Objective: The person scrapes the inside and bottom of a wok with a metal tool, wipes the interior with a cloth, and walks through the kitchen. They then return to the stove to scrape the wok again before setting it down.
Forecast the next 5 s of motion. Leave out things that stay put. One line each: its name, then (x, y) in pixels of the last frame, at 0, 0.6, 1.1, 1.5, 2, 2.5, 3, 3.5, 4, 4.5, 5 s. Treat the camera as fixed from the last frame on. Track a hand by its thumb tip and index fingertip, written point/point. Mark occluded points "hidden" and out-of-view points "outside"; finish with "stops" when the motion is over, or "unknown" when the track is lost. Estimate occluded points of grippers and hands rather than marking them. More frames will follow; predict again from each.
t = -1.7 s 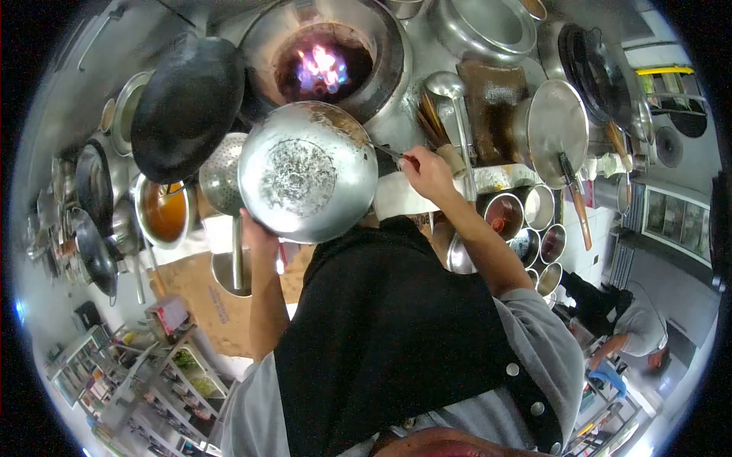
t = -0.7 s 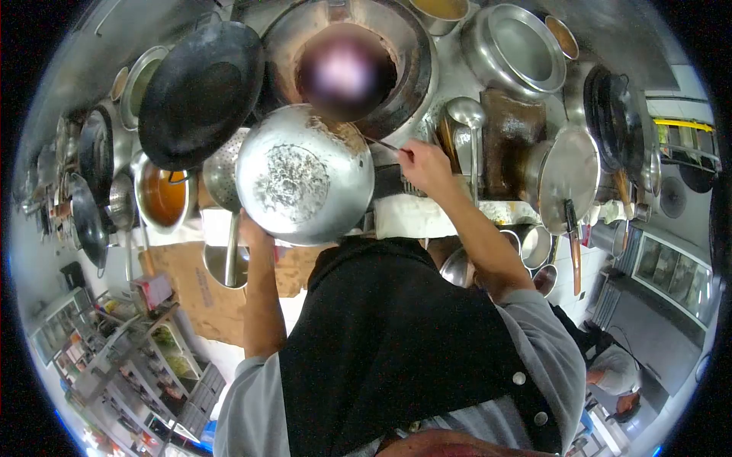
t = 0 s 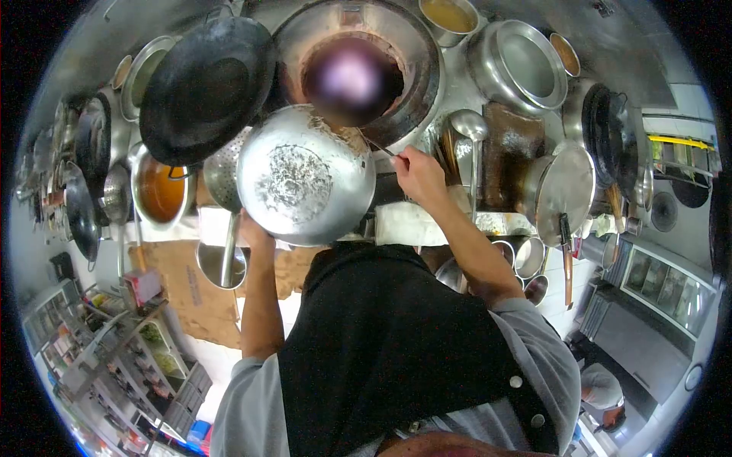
silver metal wok: (307, 175) (309, 175) (310, 176) (311, 174) (308, 173) (304, 171) (340, 134) (351, 101) stops
red-handled metal scraper: (382, 149) (367, 131) (339, 133) (368, 138) (383, 146) (457, 244) (463, 267) (459, 234) (434, 196) (426, 209) (434, 220)
left hand: (245, 208)/(256, 200) (244, 207)/(255, 200) (241, 209)/(252, 202) (242, 208)/(253, 203) (242, 207)/(252, 202) (230, 204)/(242, 193) (361, 216)/(348, 208) (359, 180)/(348, 174) (353, 200)/(339, 177) (289, 276)/(281, 266) (266, 302)/(267, 304)
right hand: (396, 162)/(405, 162) (378, 139)/(387, 139) (341, 144)/(352, 141) (360, 138)/(374, 141) (397, 157)/(408, 161) (458, 244)/(452, 245) (468, 265)/(463, 265) (458, 238)/(456, 238) (437, 210)/(439, 206) (428, 217)/(433, 218) (433, 210)/(447, 205)

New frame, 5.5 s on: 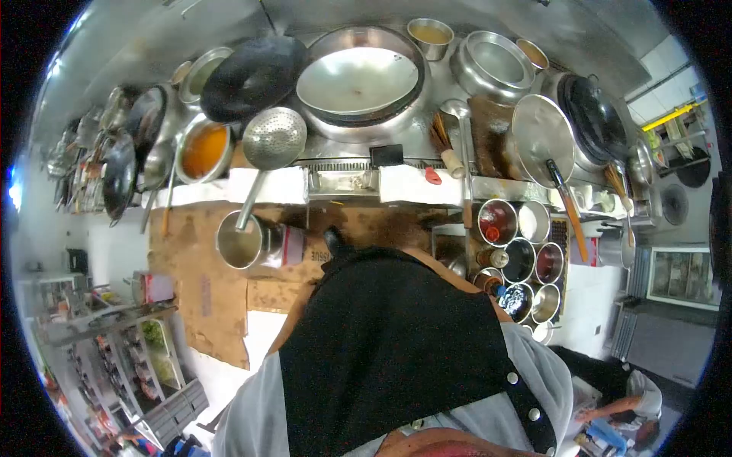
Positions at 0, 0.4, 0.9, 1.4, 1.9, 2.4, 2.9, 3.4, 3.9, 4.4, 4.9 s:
left hand: (318, 279)/(317, 279) (318, 339)/(319, 338) (291, 373)/(294, 376) (290, 417)/(295, 417) (334, 397)/(339, 397) (316, 414)/(318, 413) (226, 455)/(216, 454) (352, 400)/(355, 399) (316, 414)/(319, 410) (320, 411)/(327, 409) (310, 407)/(317, 403)
right hand: (392, 263)/(391, 259) (421, 273)/(425, 272) (344, 282)/(354, 283) (269, 325)/(279, 324) (246, 313)/(253, 309) (228, 350)/(231, 344) (245, 451)/(247, 444) (220, 374)/(222, 366) (227, 381)/(228, 373) (238, 408)/(238, 402) (244, 413)/(244, 406)

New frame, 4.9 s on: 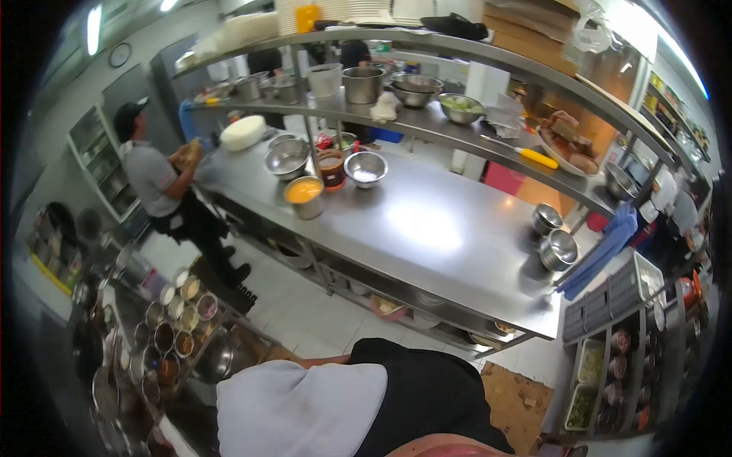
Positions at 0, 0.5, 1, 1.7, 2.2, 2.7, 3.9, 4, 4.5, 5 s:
left hand: (366, 357)/(360, 356) (351, 387)/(343, 385) (338, 351)/(327, 350) (390, 325)/(392, 319) (392, 325)/(401, 330) (354, 412)/(365, 413) unknown
right hand: (459, 367)/(459, 371) (450, 361)/(450, 365) (461, 365)/(460, 370) (400, 420)/(395, 423) (342, 435)/(338, 435) (234, 431)/(226, 419) outside outside outside outside

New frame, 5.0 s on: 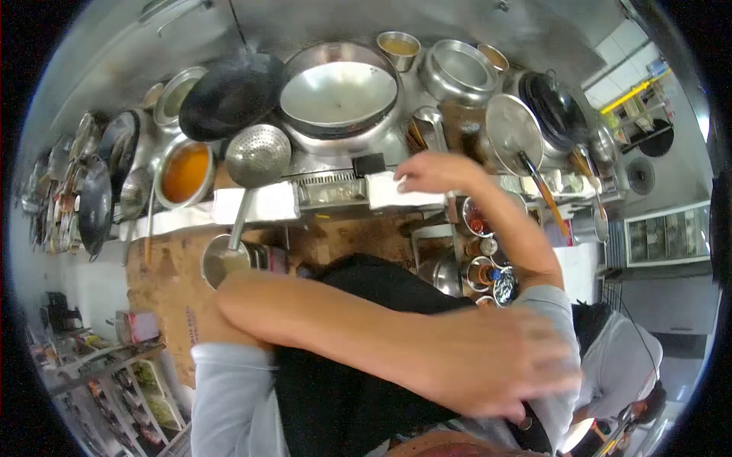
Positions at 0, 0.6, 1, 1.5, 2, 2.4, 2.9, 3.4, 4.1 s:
left hand: (516, 408)/(552, 376) (247, 218)/(249, 197) (157, 184)/(163, 150) (237, 217)/(236, 211) (262, 192)/(260, 189) (296, 189)/(292, 184) (352, 186)/(343, 179) (359, 123)/(354, 112) (359, 126)/(353, 124)
right hand: (403, 192)/(404, 184) (376, 208)/(374, 200) (388, 231)/(388, 226) (402, 265)/(403, 263) (389, 235)/(394, 237) (411, 221)/(417, 224) (410, 167)/(419, 164) (410, 165)/(419, 163) (424, 164)/(430, 168)

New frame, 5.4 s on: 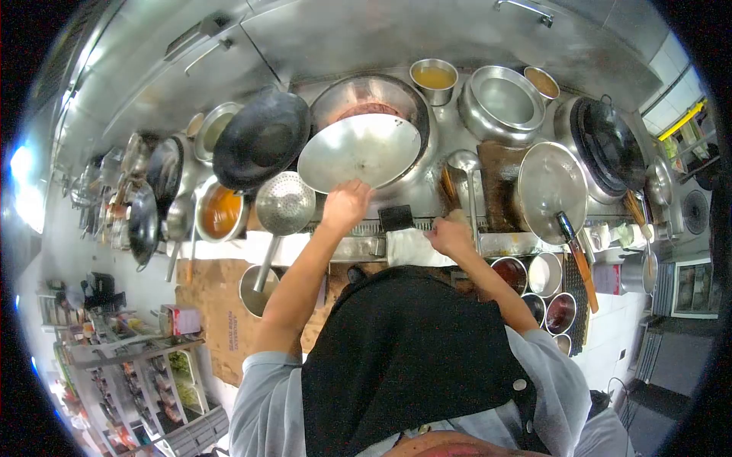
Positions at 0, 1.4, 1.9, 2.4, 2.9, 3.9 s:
silver metal wok: (359, 153) (340, 222) (344, 227) stops
red-handled metal scraper: (433, 230) (435, 208) (375, 186) (380, 191) (379, 187) (392, 195)
left hand: (372, 191)/(366, 192) (284, 247)/(295, 239) (287, 240)/(298, 235) stops
right hand: (427, 235)/(439, 230) (429, 214)/(435, 209) (375, 190)/(383, 189) (379, 192)/(388, 195) (377, 188)/(386, 192) (385, 193)/(394, 196)

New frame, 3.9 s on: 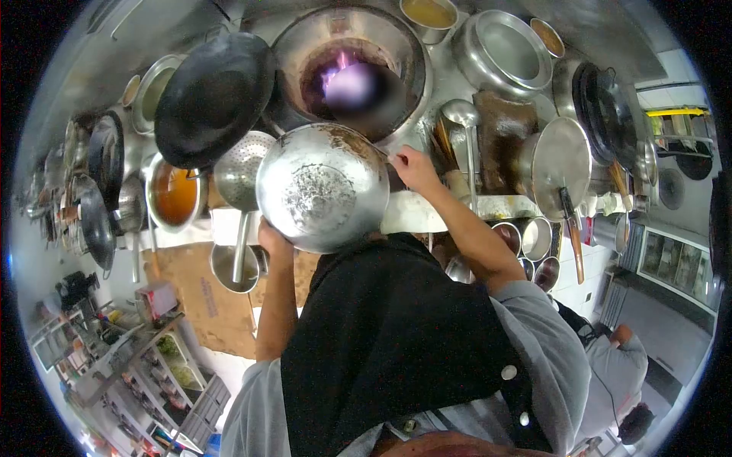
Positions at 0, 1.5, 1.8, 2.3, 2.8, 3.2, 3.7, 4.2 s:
red-handled metal scraper: (384, 154) (369, 155) (370, 155) (366, 154) (368, 153) (380, 151) (367, 145) (362, 141)

